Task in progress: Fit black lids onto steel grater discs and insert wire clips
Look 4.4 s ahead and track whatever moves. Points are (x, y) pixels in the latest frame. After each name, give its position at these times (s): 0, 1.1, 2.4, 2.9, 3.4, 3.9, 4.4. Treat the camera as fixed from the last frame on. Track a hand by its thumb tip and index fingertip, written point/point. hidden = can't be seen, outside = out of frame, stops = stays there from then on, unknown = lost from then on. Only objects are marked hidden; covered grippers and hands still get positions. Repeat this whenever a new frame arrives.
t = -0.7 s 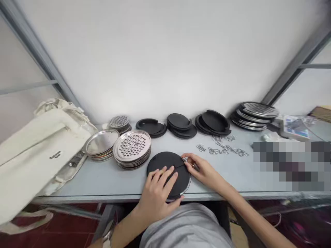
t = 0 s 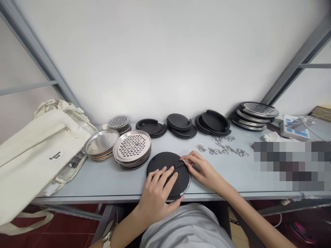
right hand: (187, 163)/(181, 160) (190, 159)/(189, 147) (185, 162)/(180, 162) (187, 159)/(185, 162) (185, 158)/(182, 161) (184, 159)/(184, 162) (185, 160)/(180, 159)

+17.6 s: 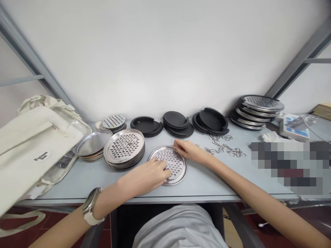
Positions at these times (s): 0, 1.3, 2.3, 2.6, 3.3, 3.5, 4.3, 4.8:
left hand: (166, 179)/(164, 178) (163, 177)/(170, 170) (165, 178)/(165, 153) (165, 180)/(159, 153) (164, 185)/(168, 167) (160, 186)/(166, 174) (157, 181)/(165, 175) (157, 178)/(166, 178)
right hand: (175, 148)/(176, 151) (176, 148)/(176, 151) (176, 182)/(166, 143) (177, 181)/(166, 143) (175, 180)/(162, 153) (174, 179)/(161, 152) (173, 179)/(162, 153) (173, 176)/(163, 160)

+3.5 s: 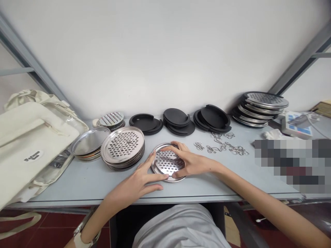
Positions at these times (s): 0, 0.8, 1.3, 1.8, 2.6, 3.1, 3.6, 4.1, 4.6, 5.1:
left hand: (161, 186)/(167, 174) (158, 182)/(166, 174) (158, 178)/(167, 177) (159, 178)/(170, 171) (159, 179)/(169, 173) (159, 181)/(169, 173) (161, 180)/(169, 174) (161, 182)/(169, 171) (154, 177)/(164, 169) (127, 163)/(131, 160)
right hand: (176, 178)/(162, 151) (174, 179)/(163, 152) (175, 176)/(164, 159) (175, 177)/(163, 160) (174, 186)/(169, 161) (175, 187)/(171, 175) (174, 185)/(170, 176) (176, 185)/(173, 173) (180, 174)/(175, 170) (181, 173)/(176, 169)

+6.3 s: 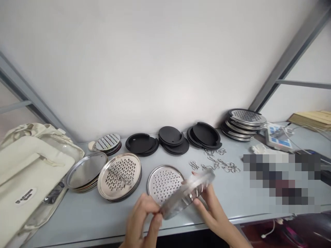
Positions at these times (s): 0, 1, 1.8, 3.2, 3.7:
shallow round steel tray: (166, 185) (166, 185) (168, 191) (170, 195) (169, 195)
large rimmed steel grater disc: (187, 194) (168, 188) (168, 188) (170, 192) (169, 192)
left hand: (158, 214)/(161, 223) (154, 205)/(149, 186) (160, 211)/(149, 184) (159, 210)/(156, 189) (159, 209)/(155, 189)
right hand: (194, 195)/(193, 175) (185, 190)/(182, 173) (179, 212)/(183, 171) (182, 221)/(179, 182) (181, 223)/(173, 185)

